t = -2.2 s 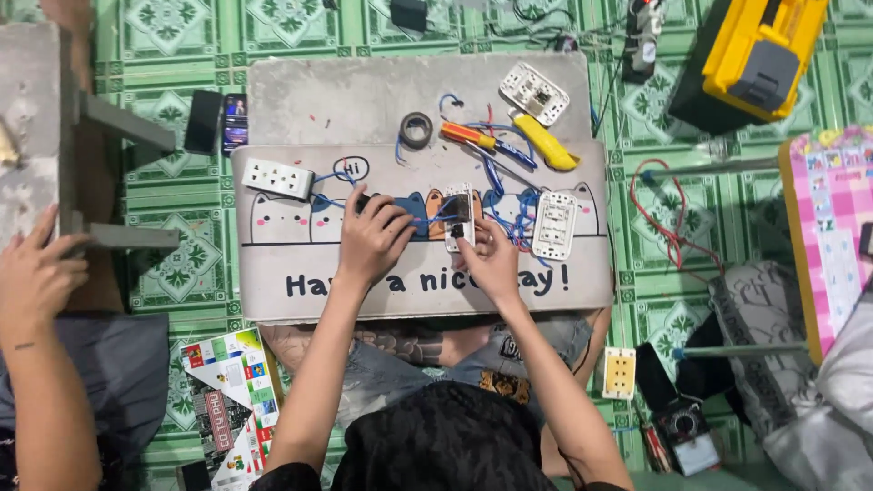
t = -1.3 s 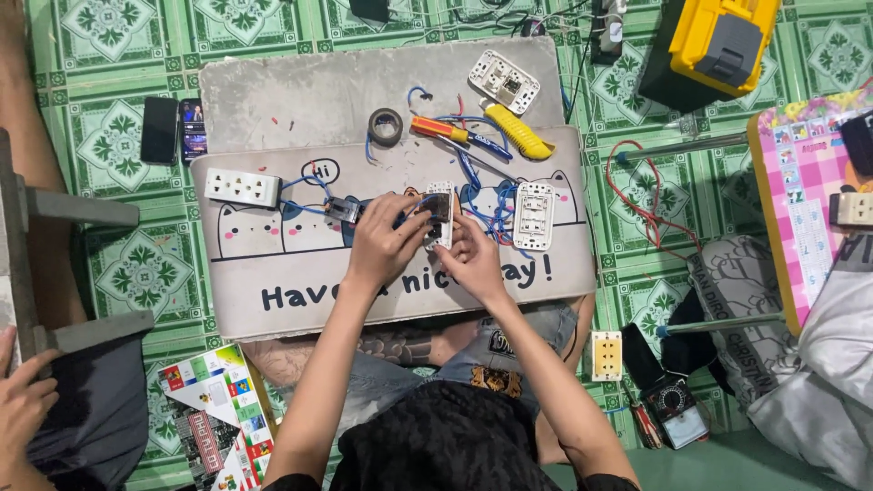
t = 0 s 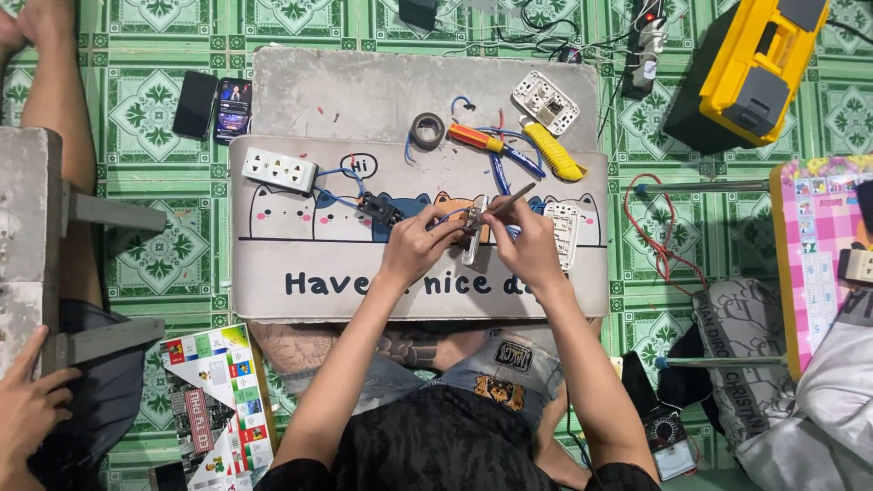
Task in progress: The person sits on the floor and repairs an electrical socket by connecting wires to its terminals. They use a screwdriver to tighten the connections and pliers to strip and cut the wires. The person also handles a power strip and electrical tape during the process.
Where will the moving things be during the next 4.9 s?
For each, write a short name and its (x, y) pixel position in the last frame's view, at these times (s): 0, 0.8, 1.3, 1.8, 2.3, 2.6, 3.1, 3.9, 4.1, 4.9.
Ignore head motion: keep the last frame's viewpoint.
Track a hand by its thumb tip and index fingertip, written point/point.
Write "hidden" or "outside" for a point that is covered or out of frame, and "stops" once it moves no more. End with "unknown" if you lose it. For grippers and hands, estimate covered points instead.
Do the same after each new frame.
thin metal screwdriver: (507, 202) (485, 224) (478, 214) (477, 211) (487, 213) hidden hidden (498, 238) stops
right hand: (486, 215)/(490, 208) (475, 228)/(468, 227) (474, 220)/(473, 217) (476, 221)/(465, 195) (477, 222)/(466, 199) (469, 217)/(467, 202) (485, 221)/(486, 200) (485, 249)/(489, 235) stops

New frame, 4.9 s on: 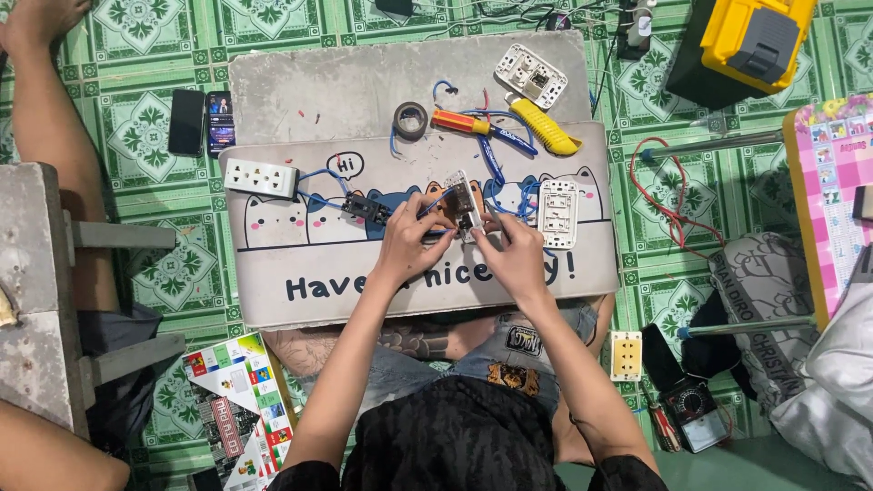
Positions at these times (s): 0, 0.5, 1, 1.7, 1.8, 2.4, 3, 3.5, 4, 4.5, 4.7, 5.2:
thin metal screwdriver: (486, 225) (485, 224) (480, 227) (483, 230) (492, 233) (626, 221) (568, 197) (556, 194) (554, 195) (533, 215) (499, 232) (438, 238)
left hand: (454, 227)/(450, 229) (454, 225)/(451, 227) (453, 225)/(453, 225) (454, 225)/(450, 223) (455, 225)/(450, 224) (457, 226)/(452, 223) (460, 228)/(455, 220) (452, 236)/(447, 226) (449, 238)/(445, 225) (455, 233)/(447, 226) (452, 232)/(445, 228) (446, 249)/(447, 226)
right hand: (474, 233)/(478, 221) (469, 238)/(475, 223) (465, 243)/(472, 227) (465, 241)/(468, 229) (485, 234)/(484, 226) (644, 217)/(639, 216) (559, 216)/(563, 216) (553, 214)/(562, 220) (549, 217)/(558, 217) (520, 229)/(526, 223) (490, 236)/(488, 227) (462, 242)/(449, 234)

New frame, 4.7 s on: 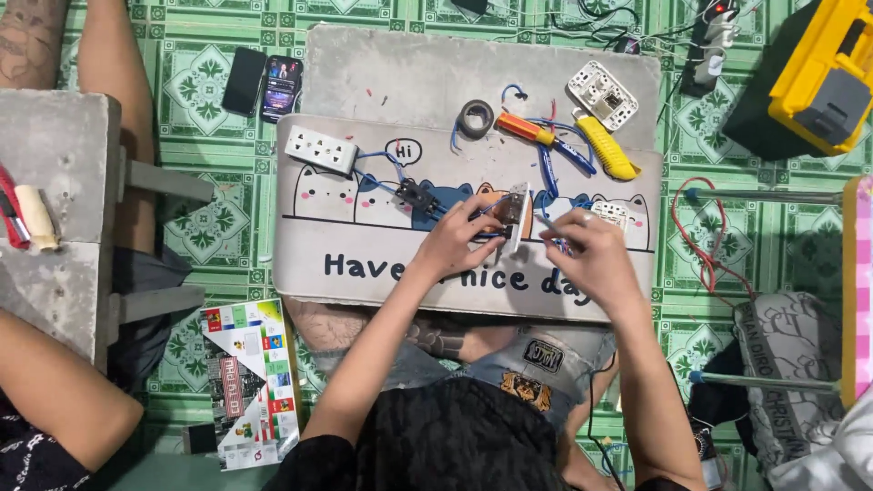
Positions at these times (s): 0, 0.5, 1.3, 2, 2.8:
thin metal screwdriver: (552, 243) (487, 239) (489, 236) (500, 249) (555, 235)
left hand: (504, 235)/(497, 230) (494, 251)/(501, 228) (492, 248)/(504, 217) (496, 238)/(498, 222) (502, 241)/(502, 227)
right hand: (542, 246)/(543, 237) (510, 247)/(498, 237) (509, 245)/(498, 219) (510, 257)/(500, 235) (540, 256)/(528, 245)

